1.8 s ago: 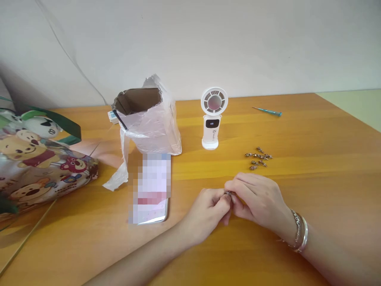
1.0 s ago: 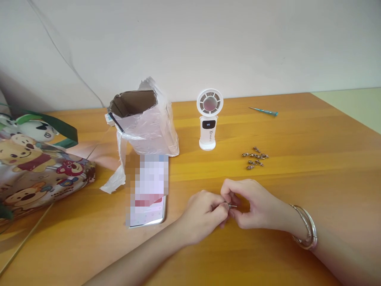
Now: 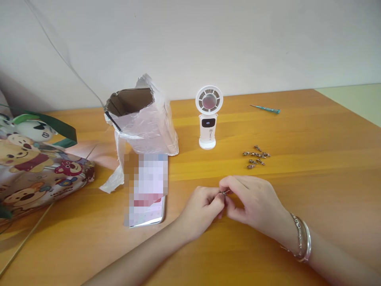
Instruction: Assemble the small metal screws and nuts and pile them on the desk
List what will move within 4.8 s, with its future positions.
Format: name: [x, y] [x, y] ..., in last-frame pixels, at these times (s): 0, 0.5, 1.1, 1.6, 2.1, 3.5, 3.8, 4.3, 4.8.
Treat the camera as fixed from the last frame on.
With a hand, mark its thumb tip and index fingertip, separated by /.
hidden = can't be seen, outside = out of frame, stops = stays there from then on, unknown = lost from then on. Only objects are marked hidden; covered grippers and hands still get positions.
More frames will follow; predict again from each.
small metal screw and nut piece: [224, 193] [225, 196] [227, 189] [228, 187] [228, 187] [231, 201] [227, 194] stops
left hand: [221, 199]/[220, 215] [223, 203]/[220, 220] [224, 191]/[222, 204] [226, 190]/[226, 209] [228, 190]/[225, 211] [227, 199]/[223, 220] [226, 192]/[222, 213] stops
right hand: [230, 194]/[226, 197] [225, 196]/[224, 200] [232, 189]/[226, 190] [231, 189]/[226, 191] [234, 187]/[228, 190] [236, 202]/[232, 200] [231, 198]/[230, 195] [233, 194]/[226, 198] [232, 193]/[227, 196]

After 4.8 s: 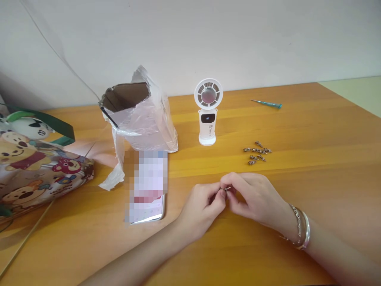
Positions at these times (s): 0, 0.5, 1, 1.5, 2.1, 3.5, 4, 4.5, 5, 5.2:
small metal screw and nut piece: [227, 189] [226, 187] [224, 186] [222, 182] [216, 177] [220, 180] [219, 181] [220, 182] [218, 179] [219, 177]
left hand: [225, 191]/[223, 208] [223, 187]/[218, 206] [222, 185]/[218, 206] [219, 186]/[219, 203] [211, 179]/[209, 184] [219, 182]/[213, 184] [221, 184]/[212, 188] [221, 184]/[211, 186] [217, 182]/[212, 183] [215, 179]/[213, 183]
right hand: [232, 189]/[226, 193] [231, 186]/[227, 188] [228, 186]/[224, 186] [232, 180]/[228, 179] [228, 176]/[226, 178] [224, 181]/[224, 181] [225, 183]/[221, 182] [224, 184]/[223, 184] [226, 178]/[225, 178] [224, 180]/[223, 180]

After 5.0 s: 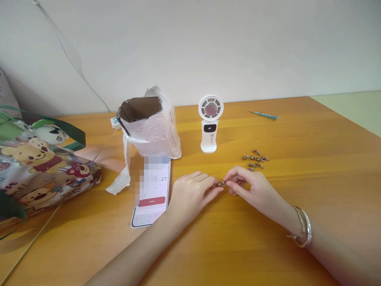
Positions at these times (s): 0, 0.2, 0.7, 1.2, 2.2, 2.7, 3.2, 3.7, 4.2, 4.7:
small metal screw and nut piece: [220, 184] [221, 182] [224, 180] [259, 150] stops
small metal screw and nut piece: hidden hidden hidden hidden hidden hidden [162, 125] [227, 179] [230, 186] [229, 186]
left hand: [219, 187]/[214, 189] [217, 185]/[215, 189] [217, 187]/[214, 191] [214, 190]/[213, 195] [139, 112]/[146, 116] [136, 118]/[144, 124] [158, 127]/[155, 129] [231, 179]/[225, 181] [226, 184]/[225, 190] [226, 185]/[224, 191]
right hand: [227, 184]/[226, 184] [225, 185]/[225, 185] [230, 182]/[231, 179] [267, 151]/[265, 150] [271, 152]/[268, 152] [278, 146]/[271, 147] [271, 146]/[264, 147] [229, 185]/[229, 181] [229, 191]/[230, 188] [230, 190]/[229, 188]

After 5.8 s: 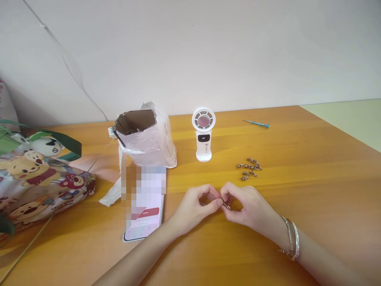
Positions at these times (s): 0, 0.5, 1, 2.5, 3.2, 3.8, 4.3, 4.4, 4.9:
small metal screw and nut piece: [226, 205] [226, 203] [227, 206] [219, 197] [220, 193] [223, 194] [224, 196] stops
right hand: [226, 206]/[228, 205] [227, 204]/[228, 205] [228, 206]/[228, 206] [224, 201]/[225, 207] [225, 197]/[224, 201] [226, 199]/[225, 199] [226, 199]/[224, 198] [227, 200]/[224, 199] [230, 202]/[225, 201]

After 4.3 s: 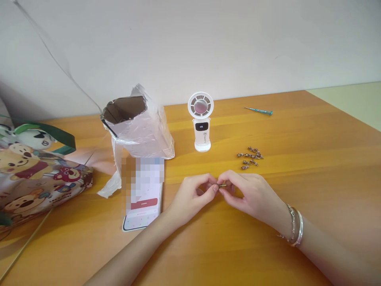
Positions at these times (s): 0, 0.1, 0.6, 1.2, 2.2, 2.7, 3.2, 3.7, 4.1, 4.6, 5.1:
small metal screw and nut piece: [222, 186] [223, 187] [223, 189] [218, 187] [218, 188] [218, 189] [220, 189] [222, 193] [219, 193] [220, 194] [219, 189]
left hand: [218, 186]/[218, 196] [217, 187]/[218, 197] [218, 191]/[218, 199] [212, 193]/[211, 198] [213, 192]/[217, 196] [213, 193]/[216, 199] [214, 191]/[218, 198] [213, 197]/[218, 203] [213, 198]/[215, 205] [212, 195]/[219, 203] [214, 191]/[221, 199]
right hand: [225, 189]/[222, 188] [225, 190]/[222, 189] [228, 191]/[224, 190] [217, 192]/[219, 194] [223, 191]/[222, 195] [224, 192]/[221, 198] [224, 191]/[220, 196] [225, 196]/[224, 196] [225, 198]/[225, 195] [224, 198]/[224, 195] [220, 195]/[222, 191]

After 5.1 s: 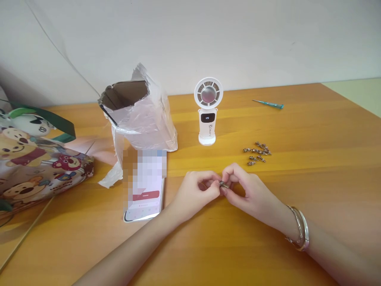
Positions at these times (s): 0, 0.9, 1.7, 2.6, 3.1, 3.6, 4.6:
left hand: [218, 186]/[225, 194] [227, 184]/[229, 191] [223, 182]/[227, 191] [225, 186]/[226, 188] [227, 182]/[229, 189] [221, 186]/[221, 191] [217, 188]/[217, 190]
right hand: [225, 191]/[227, 187] [232, 186]/[228, 183] [230, 182]/[225, 185] [234, 183]/[230, 184] [235, 183]/[232, 188] [231, 184]/[228, 190] [225, 184]/[220, 185]

